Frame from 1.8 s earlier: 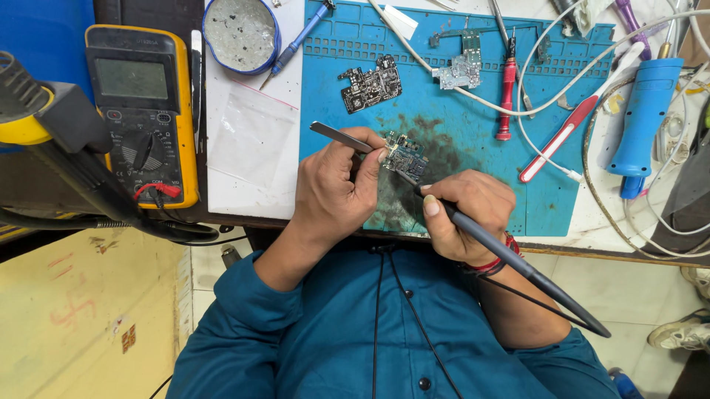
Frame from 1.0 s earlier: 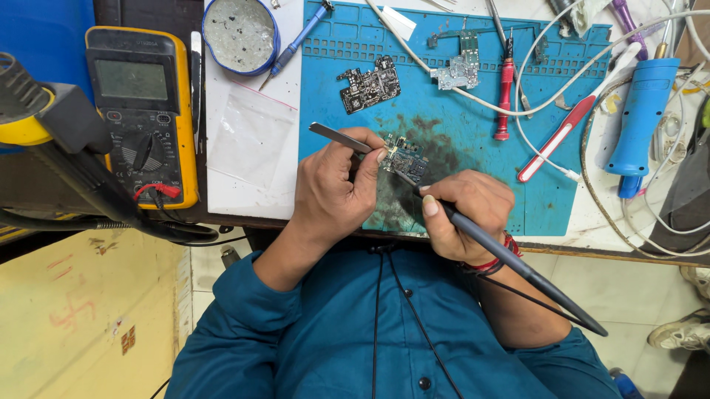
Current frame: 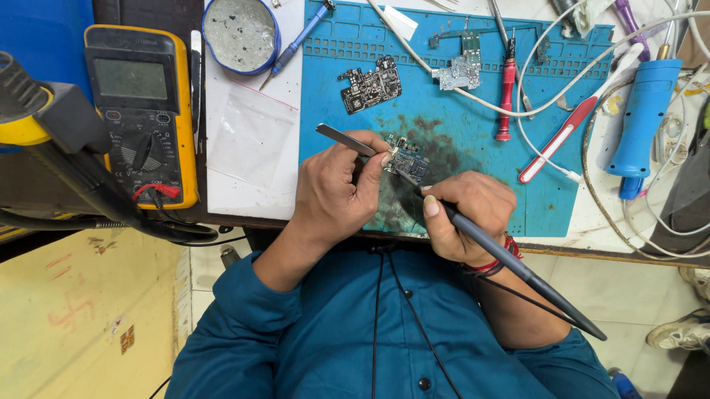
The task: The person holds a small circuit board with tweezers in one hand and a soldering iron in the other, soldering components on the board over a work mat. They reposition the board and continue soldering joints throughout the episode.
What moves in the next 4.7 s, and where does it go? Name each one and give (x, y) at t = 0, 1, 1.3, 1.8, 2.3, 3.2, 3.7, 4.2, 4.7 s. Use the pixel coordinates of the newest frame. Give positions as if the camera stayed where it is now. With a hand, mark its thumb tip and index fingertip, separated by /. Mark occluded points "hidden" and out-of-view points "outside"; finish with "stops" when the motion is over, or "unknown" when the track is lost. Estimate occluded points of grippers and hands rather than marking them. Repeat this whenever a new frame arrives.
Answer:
small green circuit board: (406, 161) (436, 185) (465, 209) (486, 230) (492, 232) (502, 230) (503, 232) (505, 236) (504, 239)
metal tweezers: (353, 143) (380, 167) (409, 191) (431, 212) (435, 213) (442, 210) (444, 212) stops
grey-handled soldering iron: (472, 229) (506, 257) (534, 282) (557, 303) (566, 308) (577, 309) (577, 314) stops
left hand: (384, 151)/(379, 145) (417, 177)/(410, 171) (445, 202)/(439, 196) (465, 220)/(460, 215) (471, 223)/(467, 217) (478, 220)/(473, 214) (479, 222)/(475, 217) stops
right hand: (425, 193)/(433, 192) (462, 219)/(468, 219) (487, 242)/(495, 242) (511, 261)/(518, 262) (519, 265)/(524, 264) (528, 266)/(535, 266) (528, 270)/(534, 270) stops

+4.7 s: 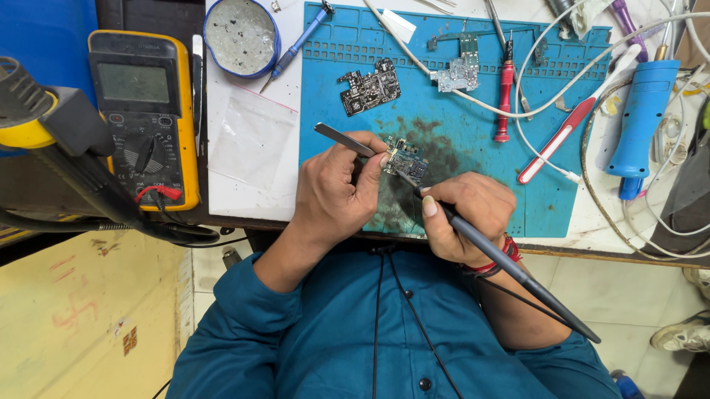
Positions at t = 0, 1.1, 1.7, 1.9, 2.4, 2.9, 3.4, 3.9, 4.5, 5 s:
small green circuit board: (405, 162) (392, 147) (421, 144) (425, 145) (430, 146) stops
metal tweezers: (351, 143) (350, 136) (367, 138) (360, 138) (371, 141) stops
grey-handled soldering iron: (467, 229) (426, 171) (469, 182) (485, 196) (496, 233) (494, 236) (501, 238) stops
left hand: (386, 152)/(380, 146) (379, 141)/(375, 136) (402, 147)/(396, 140) (403, 145)/(397, 139) (411, 148)/(404, 141) stops
right hand: (428, 194)/(432, 192) (404, 160)/(411, 138) (440, 161)/(472, 130) (459, 164)/(481, 142) (454, 196)/(463, 192) (451, 201)/(460, 197) stops

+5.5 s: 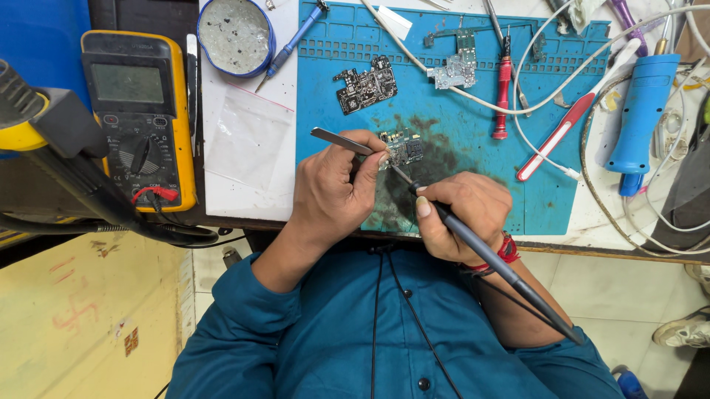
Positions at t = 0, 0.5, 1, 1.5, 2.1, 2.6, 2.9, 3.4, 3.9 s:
grey-handled soldering iron: (459, 226) (465, 230) (467, 233) (467, 231) (467, 232) (468, 232) stops

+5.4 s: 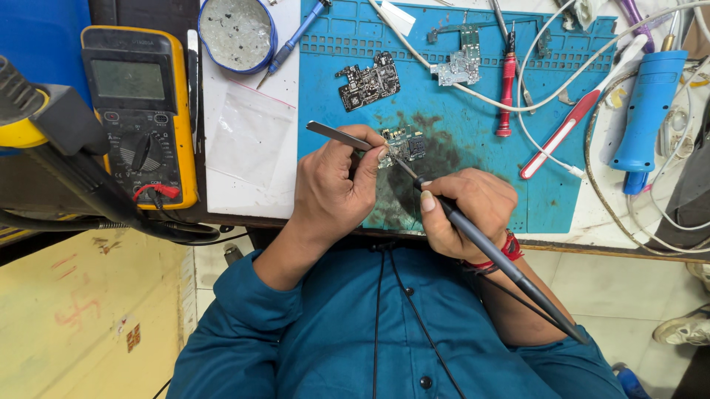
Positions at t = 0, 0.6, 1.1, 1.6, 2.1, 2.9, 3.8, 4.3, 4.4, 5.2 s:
small green circuit board: (404, 146) (404, 146) (392, 145) (394, 142) (387, 149) (396, 150) (396, 149) (396, 148) (393, 150) (400, 151)
metal tweezers: (346, 139) (347, 140) (343, 137) (352, 136) (325, 136) (356, 136) stops
grey-handled soldering iron: (464, 223) (466, 223) (444, 198) (422, 175) (414, 171) (446, 198) (445, 197) (421, 170) (417, 171) (455, 192)
left hand: (382, 145)/(376, 139) (382, 146)/(376, 140) (377, 137)/(373, 131) (380, 145)/(375, 140) (364, 141)/(357, 128) (384, 140)/(383, 135) stops
right hand: (427, 190)/(434, 186) (429, 192)/(435, 188) (419, 165)/(418, 154) (408, 158)/(410, 135) (400, 162)/(399, 129) (417, 171)/(424, 168) (416, 169)/(424, 168) (390, 168)/(412, 136) (390, 170)/(407, 135) (427, 165)/(433, 166)

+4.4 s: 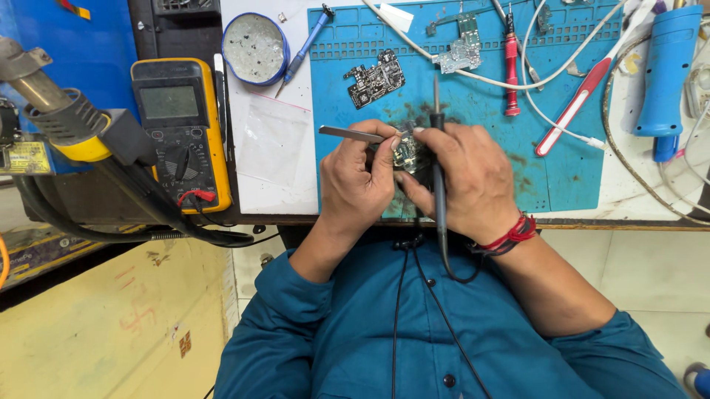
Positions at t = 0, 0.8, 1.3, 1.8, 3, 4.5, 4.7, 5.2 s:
grey-handled soldering iron: (438, 174) (491, 197) (486, 200) (486, 201) (499, 191) stops
right hand: (405, 176)/(421, 131) (450, 166)/(458, 166) (445, 167)/(451, 170) (441, 169)/(450, 171) (456, 165)/(468, 162) (449, 164)/(462, 165) stops

